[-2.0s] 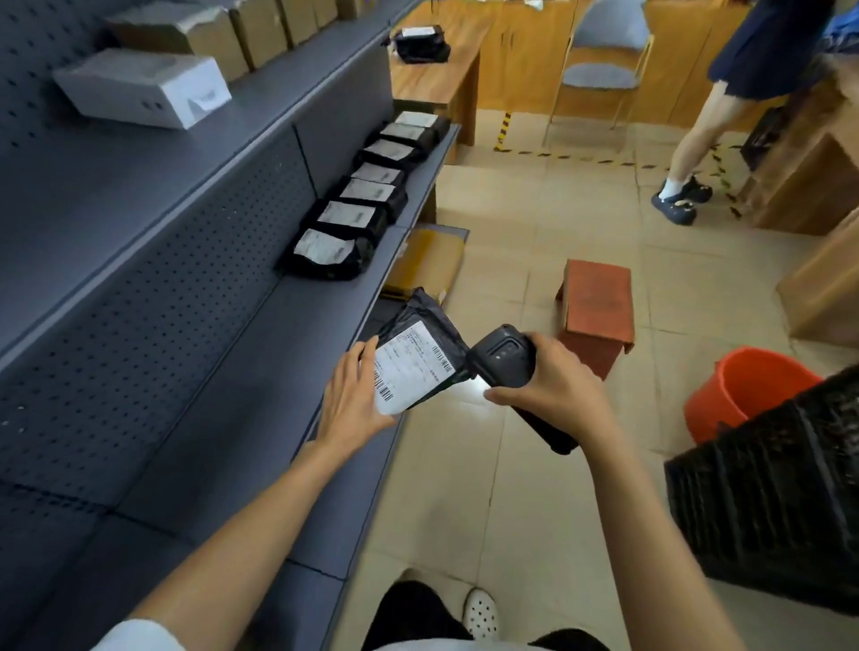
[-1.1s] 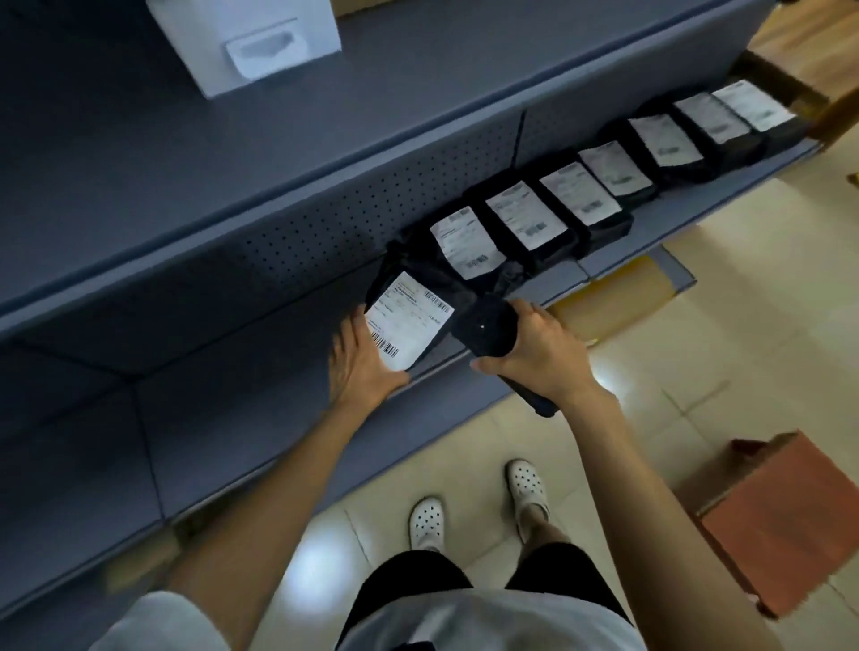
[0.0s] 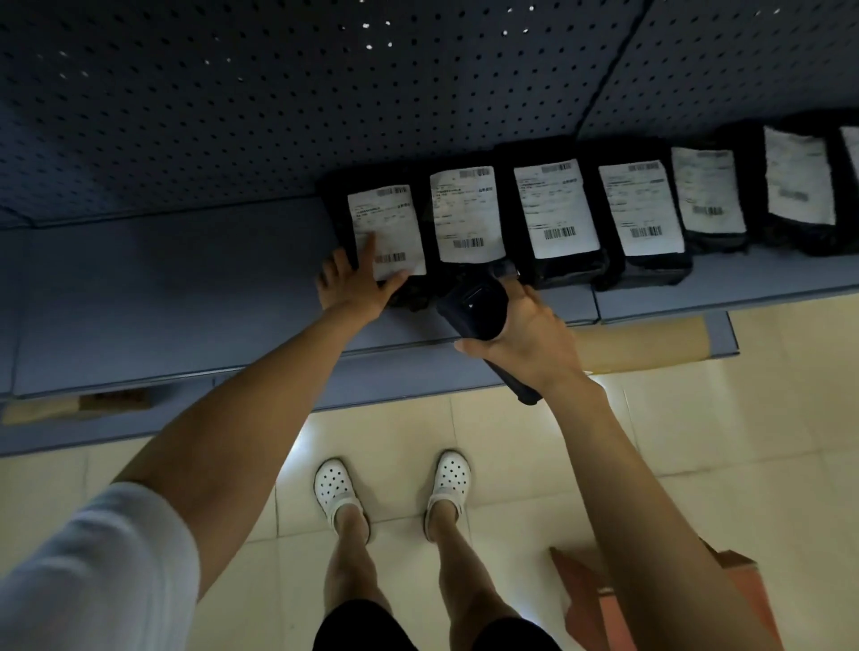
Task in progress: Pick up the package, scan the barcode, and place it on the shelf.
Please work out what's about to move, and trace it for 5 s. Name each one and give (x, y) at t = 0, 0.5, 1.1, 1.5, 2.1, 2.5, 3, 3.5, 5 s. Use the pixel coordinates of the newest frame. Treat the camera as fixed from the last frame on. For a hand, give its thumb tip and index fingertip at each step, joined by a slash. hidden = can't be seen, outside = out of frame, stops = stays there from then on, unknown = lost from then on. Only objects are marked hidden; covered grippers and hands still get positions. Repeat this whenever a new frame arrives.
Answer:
black handheld barcode scanner: (483, 319) (232, 369) outside outside outside outside outside outside outside
left hand: (403, 269)/(366, 230) (171, 400)/(131, 355) outside outside outside outside outside outside outside
right hand: (453, 346)/(494, 284) (202, 426)/(234, 319) outside outside outside outside outside outside outside

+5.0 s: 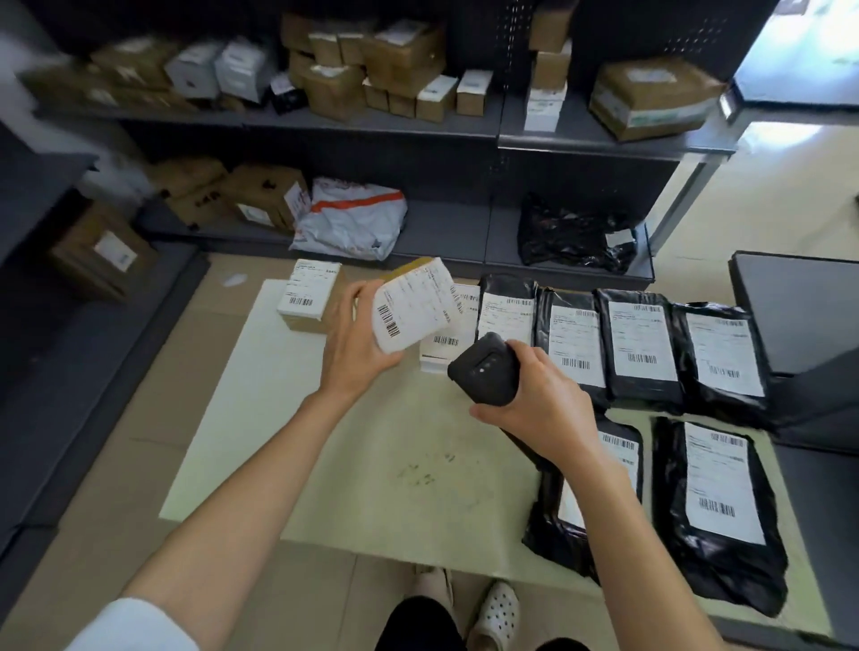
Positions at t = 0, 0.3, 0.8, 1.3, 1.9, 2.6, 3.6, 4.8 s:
black handheld barcode scanner: (493, 380) (530, 378) (494, 381) (494, 419) outside hidden hidden hidden
small yellow box with white label: (415, 305) (467, 298) (456, 292) (465, 318) outside hidden hidden hidden
left hand: (402, 353)/(381, 285) (440, 346)/(439, 265) (429, 331)/(434, 246) (431, 352)/(457, 271) outside unknown
right hand: (470, 405)/(503, 344) (503, 407)/(546, 325) (467, 409)/(515, 327) (452, 440)/(528, 378) outside unknown

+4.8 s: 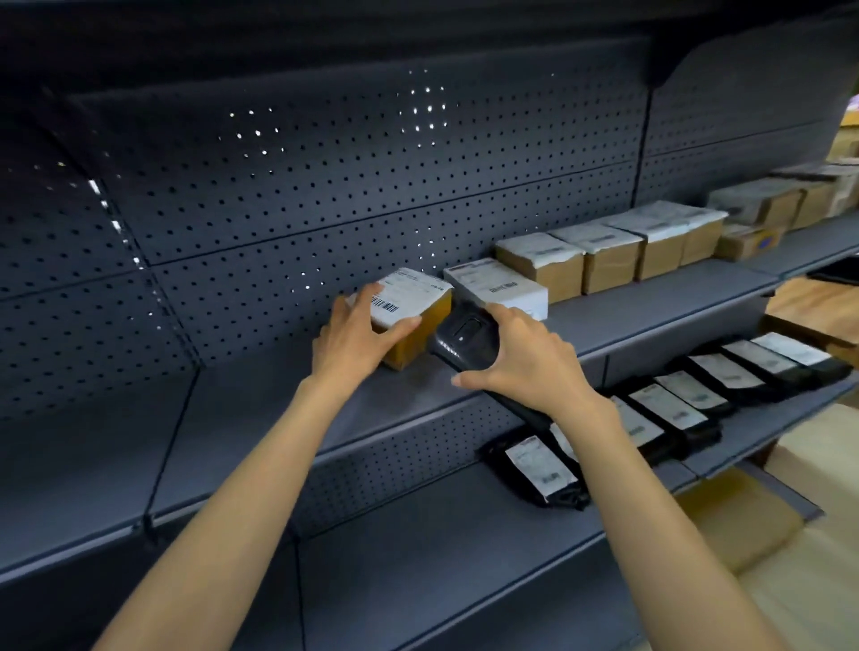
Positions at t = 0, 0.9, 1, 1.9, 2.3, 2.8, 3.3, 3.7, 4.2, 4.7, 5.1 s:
black handheld barcode scanner: (475, 349) (494, 343) (452, 367) hidden outside hidden hidden outside outside outside outside
small yellow box with white label: (407, 314) (427, 293) stops
left hand: (417, 317)/(378, 286) (400, 348)/(374, 305) (357, 382)/(330, 338) unknown
right hand: (450, 381)/(484, 306) (490, 377)/(476, 300) (451, 410)/(426, 323) unknown

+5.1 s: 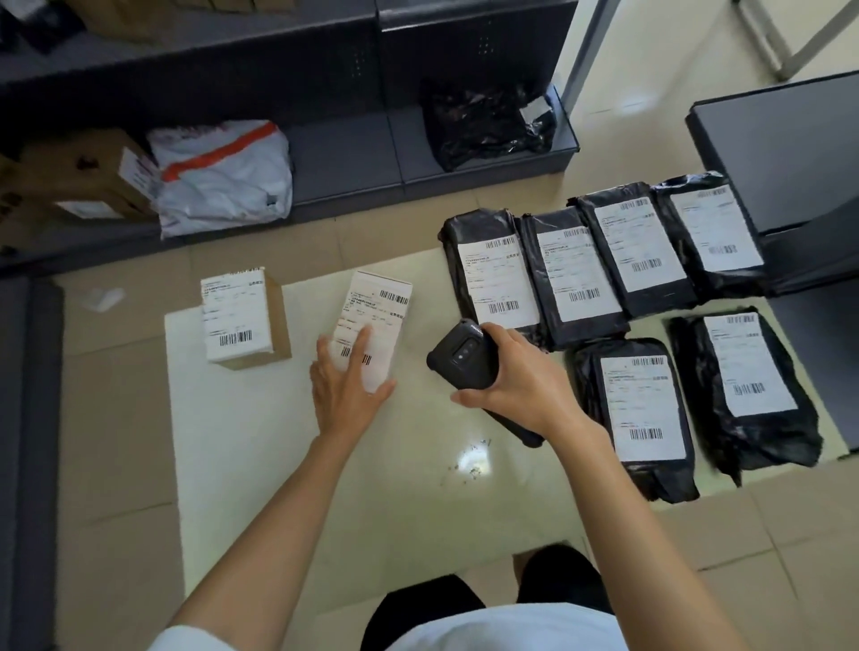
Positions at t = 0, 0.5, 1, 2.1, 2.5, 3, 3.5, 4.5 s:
black handheld barcode scanner: (472, 368) (453, 366) (490, 322) (743, 452) outside outside outside hidden
flat white box with label: (370, 329) (361, 284) (416, 204) (693, 324) outside outside outside hidden
left hand: (396, 382)/(361, 327) (356, 356)/(302, 288) (385, 273)/(338, 155) (587, 358)/(643, 247) outside outside outside unknown
right hand: (450, 396)/(477, 331) (425, 397)/(461, 325) (446, 361)/(506, 257) (700, 482)/(778, 394) outside outside outside unknown

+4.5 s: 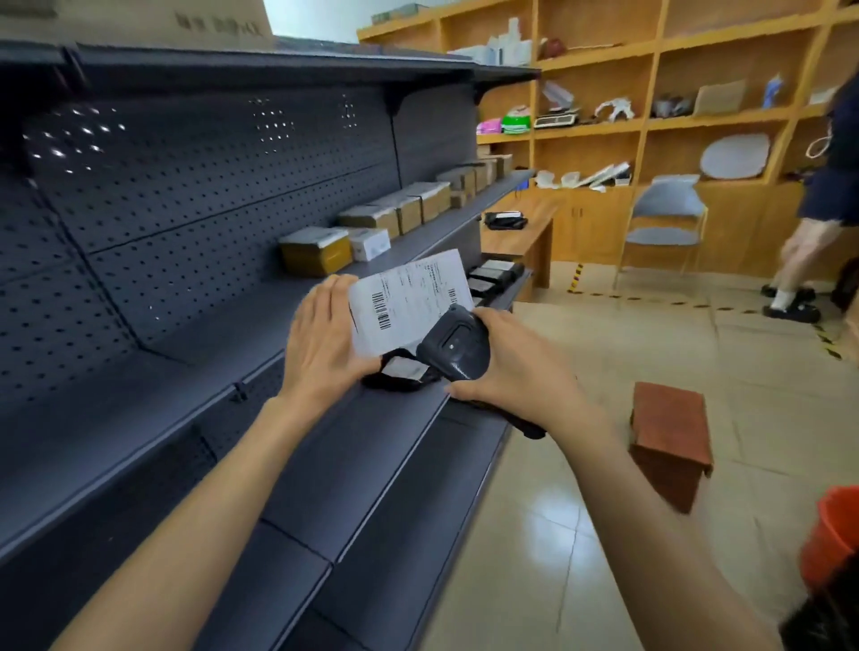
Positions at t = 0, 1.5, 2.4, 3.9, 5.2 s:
black handheld barcode scanner: (464, 354) (351, 243) (243, 370) hidden hidden
flat white box with label: (408, 302) (328, 240) (335, 249) hidden hidden
left hand: (391, 353)/(351, 282) (325, 278)/(277, 270) (181, 492)/(110, 477) unknown
right hand: (440, 390)/(468, 318) (357, 260)/(339, 223) (272, 393)/(195, 349) unknown

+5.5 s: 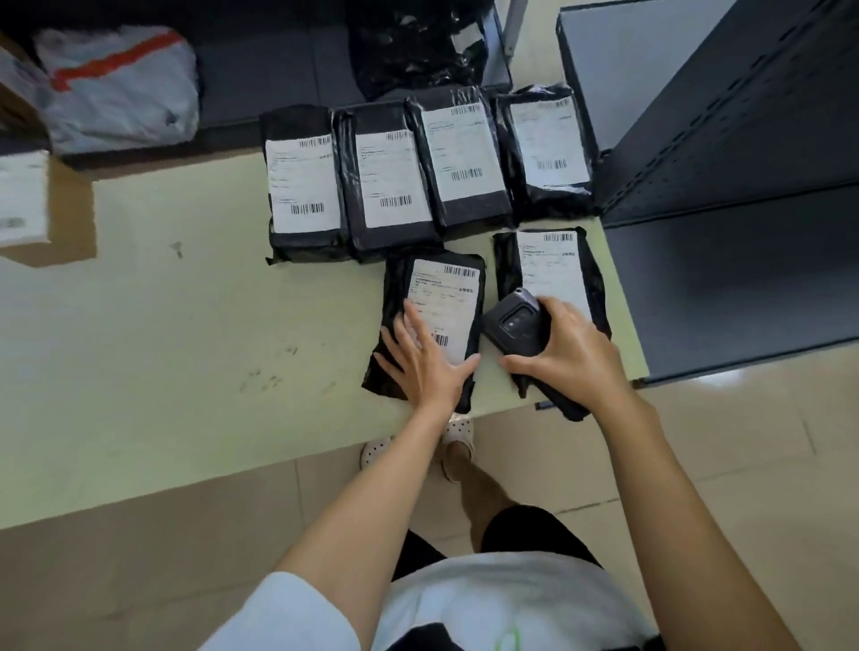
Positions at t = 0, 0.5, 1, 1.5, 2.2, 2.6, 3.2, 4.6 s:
black handheld barcode scanner: (522, 333) (441, 369) (321, 347) (270, 324) (516, 448) outside outside outside
black plastic mailer with white label: (434, 322) (356, 350) (253, 241) (235, 138) (485, 265) (797, 449) outside outside
left hand: (483, 357)/(404, 305) (369, 403)/(316, 344) (249, 336)/(174, 225) (223, 251)/(115, 72) (424, 344)/(448, 217) (710, 502)/(818, 412) outside outside
right hand: (500, 359)/(530, 304) (409, 392)/(451, 340) (277, 386)/(338, 301) (214, 375)/(303, 233) (463, 479)/(551, 394) outside outside outside

